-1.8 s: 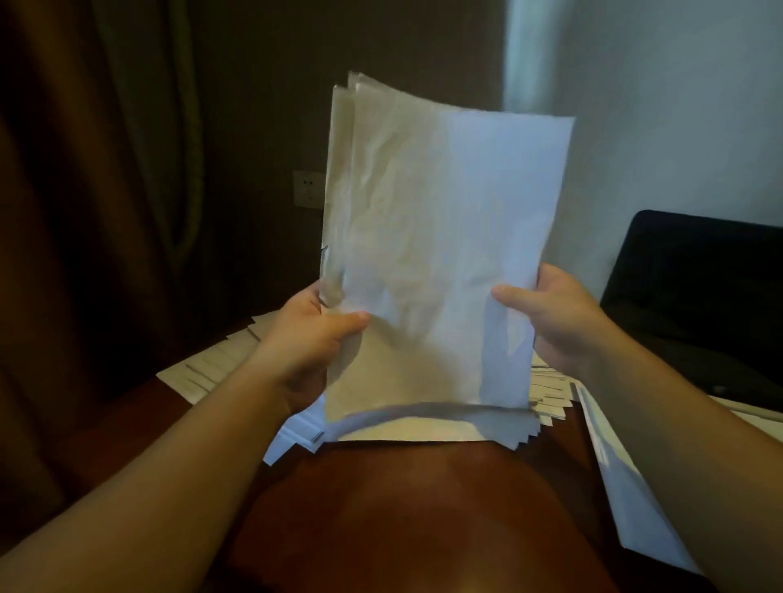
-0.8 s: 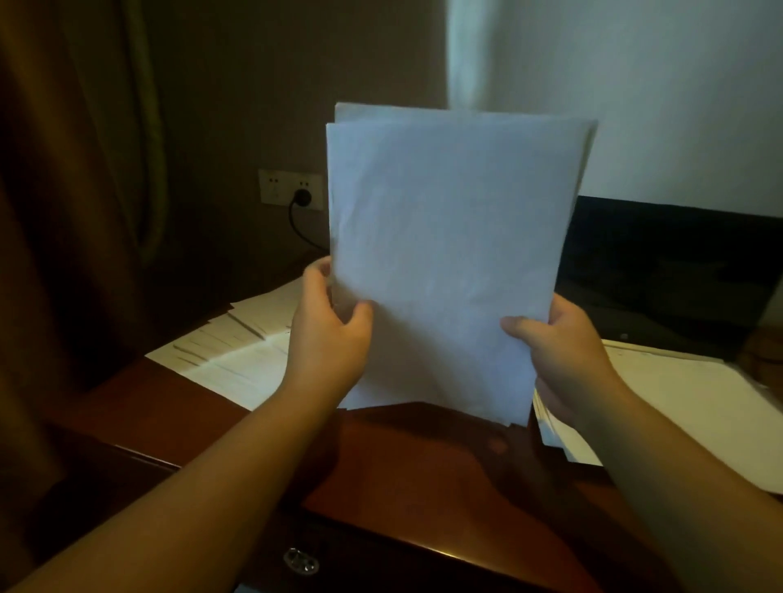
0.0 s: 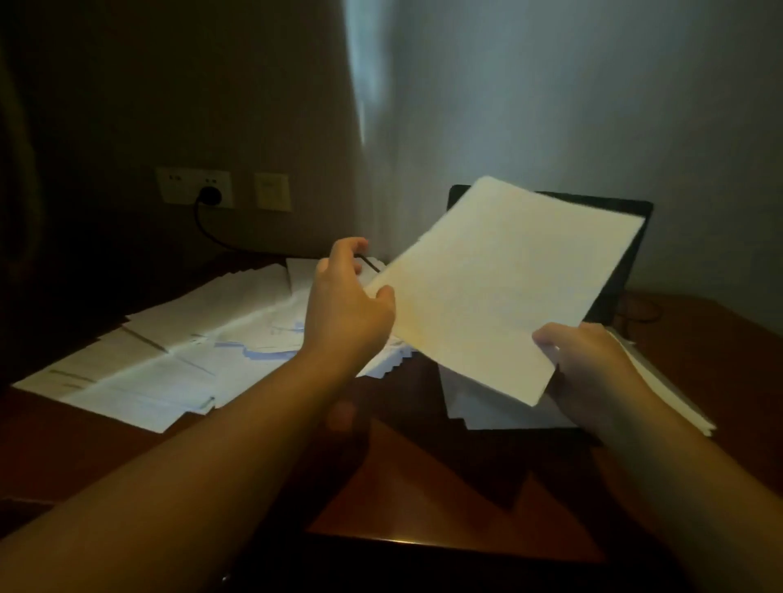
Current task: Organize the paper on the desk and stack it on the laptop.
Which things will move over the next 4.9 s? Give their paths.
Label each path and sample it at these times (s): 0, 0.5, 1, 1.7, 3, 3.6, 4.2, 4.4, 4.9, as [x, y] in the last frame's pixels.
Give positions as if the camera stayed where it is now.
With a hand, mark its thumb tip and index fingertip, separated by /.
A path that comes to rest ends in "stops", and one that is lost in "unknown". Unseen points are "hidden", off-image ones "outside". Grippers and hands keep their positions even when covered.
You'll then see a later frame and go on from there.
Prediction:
first sheaf of blank white paper: [508, 287] [561, 359] [551, 365] [535, 352] stops
left hand: [388, 281]/[364, 234] [462, 373]/[455, 341] [510, 408]/[491, 377] [487, 395]/[474, 363] [325, 315]/[315, 291] [312, 295]/[304, 276] [317, 322]/[316, 306] [306, 309]/[315, 305] [305, 299]/[294, 256]
right hand: [532, 340]/[528, 332] [564, 389]/[570, 387] [546, 396]/[534, 441] [496, 382]/[490, 400] [327, 317]/[318, 301] [344, 303]/[332, 307] [343, 299]/[327, 283] [336, 303]/[325, 294] [340, 298]/[330, 301]

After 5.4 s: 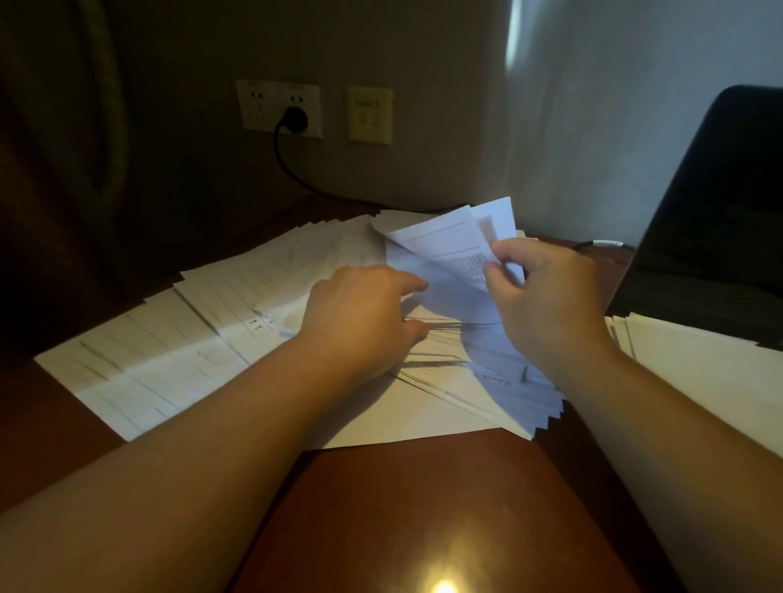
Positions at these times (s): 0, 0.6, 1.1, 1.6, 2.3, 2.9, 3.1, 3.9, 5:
second sheaf of blank white paper: [459, 245] [447, 258] [459, 238] [456, 234] [442, 239] [414, 259] [420, 248] [445, 164] [618, 258]
left hand: [430, 313]/[425, 267] [422, 275]/[426, 274] [438, 311]/[427, 278] [416, 298]/[422, 295] [422, 238]/[400, 223] [375, 283]/[383, 248] [364, 268]/[385, 204] [328, 188]/[307, 145] [498, 295]/[483, 229]
right hand: [487, 259]/[478, 255] [453, 292]/[435, 272] [484, 265]/[472, 204] [485, 262]/[468, 233] [468, 266]/[449, 241] [433, 275]/[415, 277] [480, 249]/[510, 212] [520, 206]/[511, 156] outside

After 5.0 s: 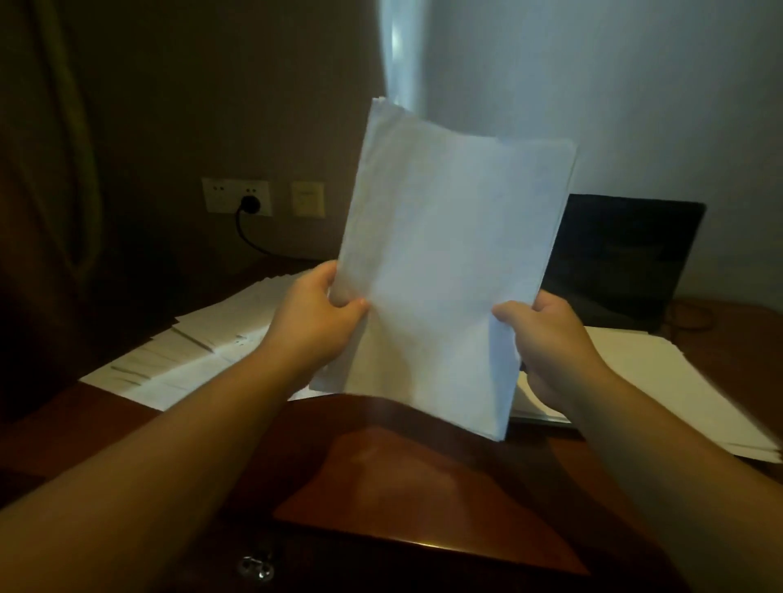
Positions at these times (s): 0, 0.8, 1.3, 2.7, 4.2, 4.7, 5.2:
second sheaf of blank white paper: [440, 275] [634, 340] [612, 360] [508, 333] stops
left hand: [371, 291]/[363, 264] [501, 384]/[495, 360] [527, 415]/[511, 346] [369, 319]/[357, 299] [362, 327]/[354, 313] [348, 312]/[351, 312] [349, 296]/[352, 274]
right hand: [492, 306]/[486, 293] [643, 372]/[641, 358] [626, 376]/[611, 372] [378, 309]/[369, 290] [402, 283]/[388, 276] [372, 309]/[365, 297] [378, 310]/[368, 312]

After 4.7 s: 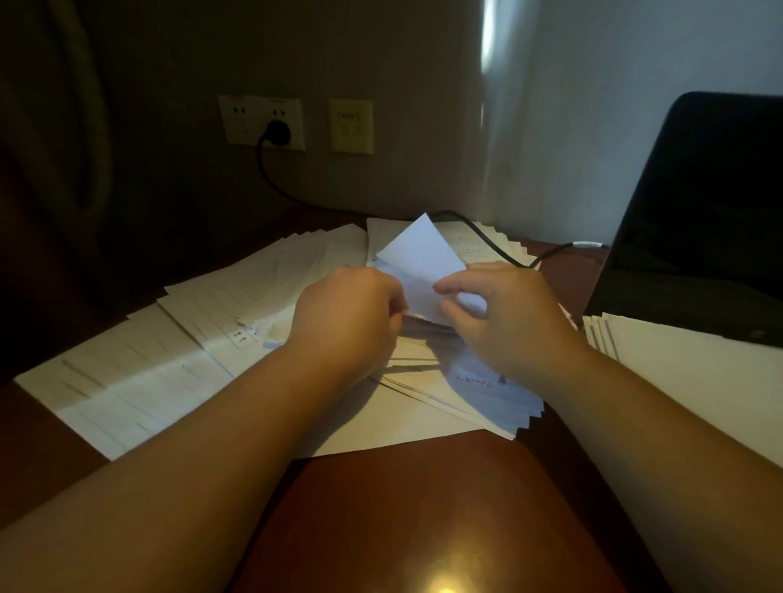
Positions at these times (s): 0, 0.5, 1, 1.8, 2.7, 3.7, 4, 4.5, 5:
sheaf of printed text pages: [431, 269] [433, 267] [445, 235] [425, 241] [445, 223] [421, 251] [422, 255] [402, 285] [418, 278]
left hand: [401, 300]/[405, 298] [404, 276]/[412, 241] [420, 322]/[408, 275] [400, 284]/[404, 285] [410, 317]/[400, 290] [400, 278]/[396, 271] [418, 257]/[407, 256] [343, 229]/[388, 269] [370, 273]/[392, 195]
right hand: [441, 299]/[430, 278] [449, 302]/[432, 303] [484, 258]/[484, 188] [447, 284]/[437, 245] [484, 261]/[463, 238] [441, 299]/[430, 273] [449, 291]/[438, 293] [415, 336]/[395, 293] [479, 254]/[529, 224]

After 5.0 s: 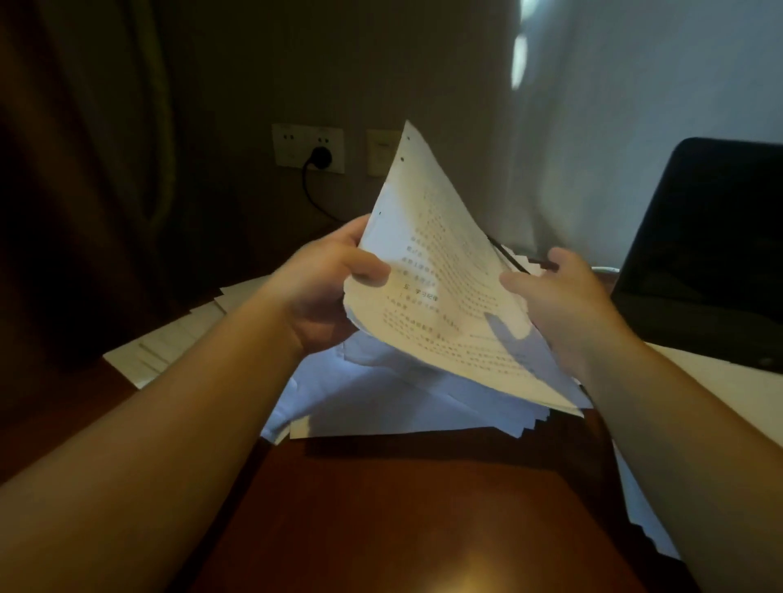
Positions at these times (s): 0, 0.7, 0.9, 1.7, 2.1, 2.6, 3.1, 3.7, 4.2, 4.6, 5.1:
sheaf of printed text pages: [440, 293] [446, 208] [462, 213] [530, 286] [679, 282] outside outside outside [687, 391] stops
left hand: [399, 282]/[422, 218] [344, 270]/[339, 213] [336, 238]/[325, 204] [403, 369]/[390, 356] [510, 283]/[511, 246] [653, 351]/[648, 305] [713, 492]/[720, 423] [711, 440]/[692, 457] [544, 353]/[536, 339] [441, 302]/[431, 266] [420, 308]/[416, 274]
right hand: [496, 272]/[544, 248] [543, 211]/[531, 162] [587, 209]/[585, 161] [653, 370]/[634, 331] [782, 393]/outside outside outside outside [623, 406]/[616, 401] [497, 302]/[512, 267] [451, 321]/[447, 301]

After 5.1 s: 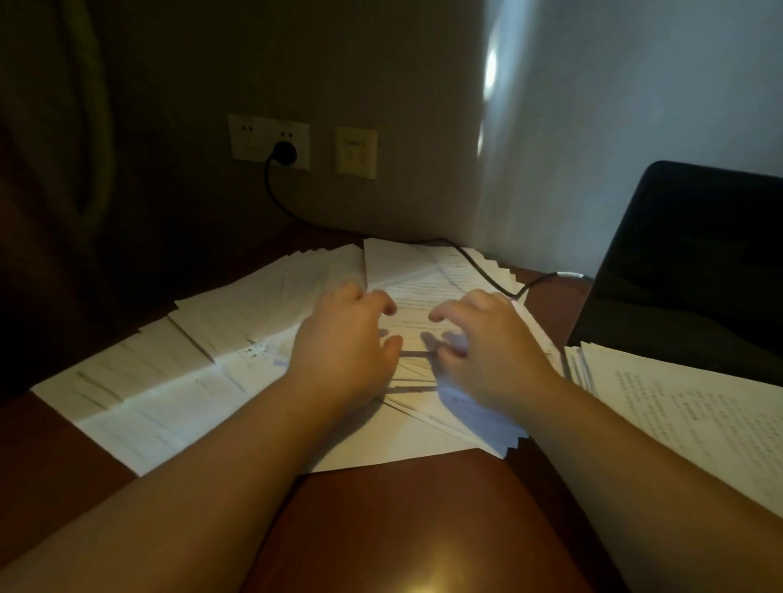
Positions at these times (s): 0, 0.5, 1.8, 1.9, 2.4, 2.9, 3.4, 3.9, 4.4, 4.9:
sheaf of white document pages: [428, 287] [431, 300] [422, 288] [419, 288] [436, 271] [438, 261] [425, 268] [426, 280] [439, 262] [424, 280]
left hand: [400, 324]/[395, 287] [386, 333]/[402, 314] [397, 315]/[398, 319] [404, 308]/[404, 310] [403, 320]/[397, 292] [404, 345]/[399, 320] [394, 329]/[398, 332] [410, 316]/[398, 279] [404, 339]/[407, 327] [404, 312]/[391, 320]
right hand: [432, 337]/[427, 315] [434, 347]/[419, 343] [436, 331]/[426, 313] [433, 341]/[420, 322] [468, 303]/[461, 281] [475, 291]/[461, 274] [453, 312]/[442, 286] [454, 315]/[453, 326] [474, 295]/[459, 272] [443, 316]/[432, 298]

